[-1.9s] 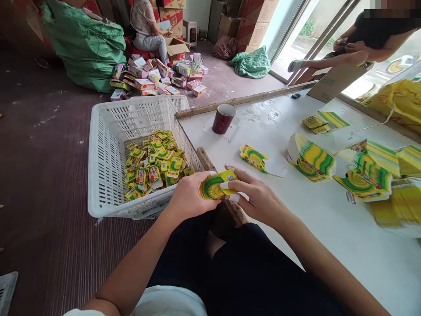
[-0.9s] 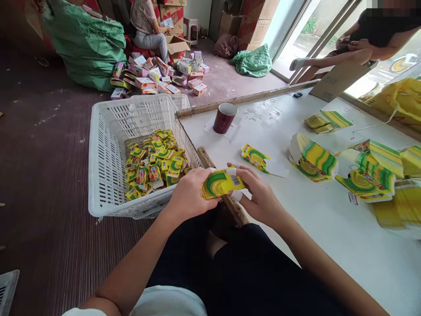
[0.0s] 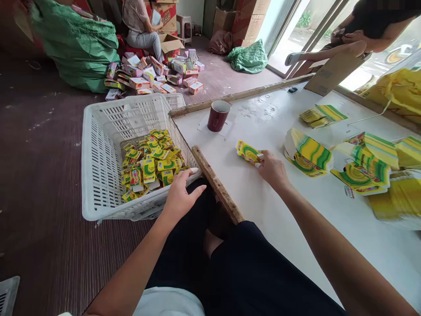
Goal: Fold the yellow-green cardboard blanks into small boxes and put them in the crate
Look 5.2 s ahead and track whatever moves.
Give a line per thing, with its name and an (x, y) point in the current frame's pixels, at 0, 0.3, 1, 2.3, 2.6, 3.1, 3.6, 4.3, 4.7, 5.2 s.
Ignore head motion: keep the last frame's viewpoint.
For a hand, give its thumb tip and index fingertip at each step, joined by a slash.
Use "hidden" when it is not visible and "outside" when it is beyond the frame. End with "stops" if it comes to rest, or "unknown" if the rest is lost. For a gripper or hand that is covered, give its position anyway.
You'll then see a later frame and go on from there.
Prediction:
yellow-green cardboard box: (250, 154) (249, 153) (251, 153) (203, 176) (206, 171) (204, 179) (209, 185) (219, 189) (221, 194) (216, 182)
left hand: (203, 185)/(198, 172) (206, 189)/(204, 178) (209, 189)/(207, 180) (201, 175)/(197, 168) (202, 177)/(206, 173) (200, 175)/(197, 168) (221, 208)/(210, 173) (228, 201)/(214, 163) (222, 205)/(223, 179) (212, 195)/(210, 171)
right hand: (259, 164)/(257, 152) (260, 166)/(257, 153) (260, 165)/(259, 152) (214, 186)/(219, 182) (218, 181)/(225, 181) (218, 184)/(215, 184) (224, 187)/(212, 191) (233, 173)/(217, 187) (219, 184)/(215, 176) (225, 183)/(209, 167)

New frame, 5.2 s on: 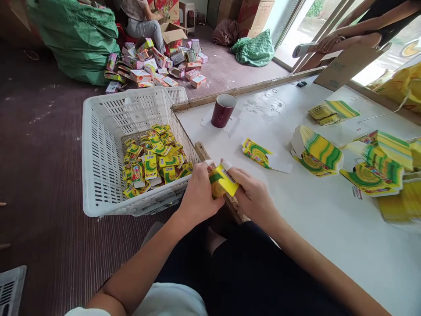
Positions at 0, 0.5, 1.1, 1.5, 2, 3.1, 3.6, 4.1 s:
yellow-green cardboard box: (222, 181) (216, 184) (142, 167) stops
yellow-green cardboard box: (257, 153) (257, 153) (257, 151) (258, 152) (200, 179) (215, 171) (213, 176) (226, 191)
left hand: (216, 194)/(216, 169) (219, 200)/(216, 171) (190, 172)/(179, 154) (209, 185)/(206, 173) (203, 171)/(204, 154) (196, 173)/(203, 158) unknown
right hand: (231, 183)/(215, 165) (227, 193)/(222, 188) (262, 158)/(264, 152) (261, 160)/(268, 151) (208, 196)/(220, 172) (244, 174)/(229, 177) (234, 180)/(230, 173) (233, 179)/(239, 194)

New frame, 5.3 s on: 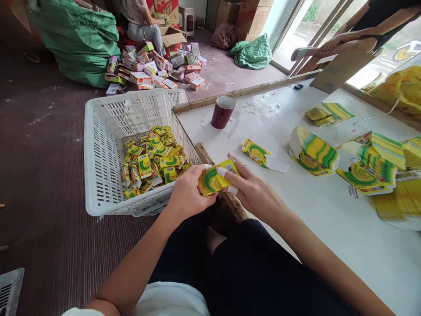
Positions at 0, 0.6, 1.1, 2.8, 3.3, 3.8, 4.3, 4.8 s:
yellow-green cardboard box: (216, 177) (213, 169) (153, 158) hidden hidden hidden hidden hidden
yellow-green cardboard box: (257, 153) (257, 153) (257, 151) (211, 174) (230, 185) (223, 193) (221, 180) (217, 181)
left hand: (216, 191)/(212, 171) (208, 183)/(200, 163) (199, 176)/(187, 160) (225, 184)/(208, 166) (239, 203)/(226, 166) (225, 201)/(221, 183) (221, 193)/(217, 168) (212, 194)/(214, 173)
right hand: (234, 183)/(218, 173) (236, 177)/(241, 149) (264, 157)/(267, 155) (234, 174)/(238, 169) (231, 168)/(223, 182) (227, 180)/(219, 190) (228, 182)/(213, 173) (232, 185)/(224, 183)

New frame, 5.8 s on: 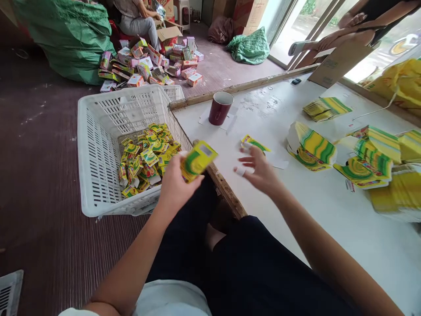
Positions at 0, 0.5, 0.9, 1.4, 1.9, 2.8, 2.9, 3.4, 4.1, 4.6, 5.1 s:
yellow-green cardboard box: (255, 145) (255, 148) (257, 148) (194, 170) (200, 174) (213, 171) (214, 174) (212, 175) (223, 184) (222, 186) (217, 183)
left hand: (199, 177)/(187, 156) (201, 178)/(192, 161) (205, 179)/(202, 168) (199, 163)/(212, 159) (202, 169)/(209, 166) (209, 168)/(206, 163) (212, 168)/(208, 167) (224, 190)/(211, 167) (236, 195)/(217, 162) (230, 196)/(219, 166) unknown
right hand: (236, 168)/(244, 148) (266, 162)/(262, 150) (264, 162)/(264, 149) (217, 190)/(216, 164) (212, 195)/(212, 158) (220, 177)/(226, 181) (231, 173)/(228, 178) (234, 177)/(223, 182) (230, 168)/(226, 179) (229, 173)/(233, 189) (218, 184)/(205, 167)

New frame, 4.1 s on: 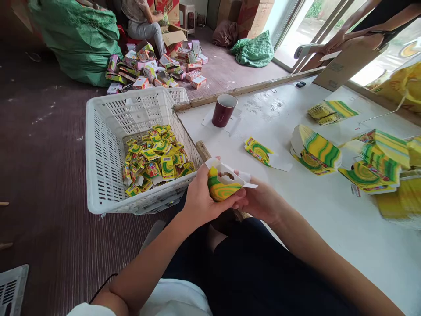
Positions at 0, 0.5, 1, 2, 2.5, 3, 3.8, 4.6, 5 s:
yellow-green cardboard box: (226, 183) (224, 186) (220, 182) (221, 180) (163, 153) (146, 176) hidden hidden hidden
yellow-green cardboard box: (259, 151) (259, 151) (259, 151) (259, 151) (259, 151) (265, 153) (244, 184) (325, 188) (322, 204)
right hand: (233, 168)/(228, 180) (232, 173)/(235, 189) (220, 184)/(208, 167) (226, 190)/(224, 181) (264, 160)/(267, 149) (268, 163)/(267, 154) (229, 208)/(232, 181) (291, 192)/(283, 185) (313, 180)/(281, 172)

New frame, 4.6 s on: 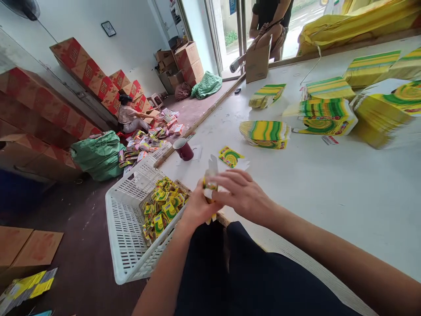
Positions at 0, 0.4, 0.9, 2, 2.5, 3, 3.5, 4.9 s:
yellow-green cardboard box: (210, 186) (219, 196) (214, 194) (220, 193) (221, 191) (214, 185) (227, 200) (220, 195)
left hand: (224, 202)/(211, 184) (229, 207)/(211, 184) (218, 202)/(208, 184) (213, 199)/(213, 186) (210, 196)/(215, 185) (218, 192)/(206, 177) (223, 208)/(218, 189) (223, 211)/(216, 191)
right hand: (218, 194)/(210, 192) (213, 181)/(208, 182) (212, 193)/(214, 194) (222, 195)/(224, 195) (228, 194)/(228, 193) (227, 196)/(227, 195) (228, 197)/(227, 197) (224, 204)/(220, 195)

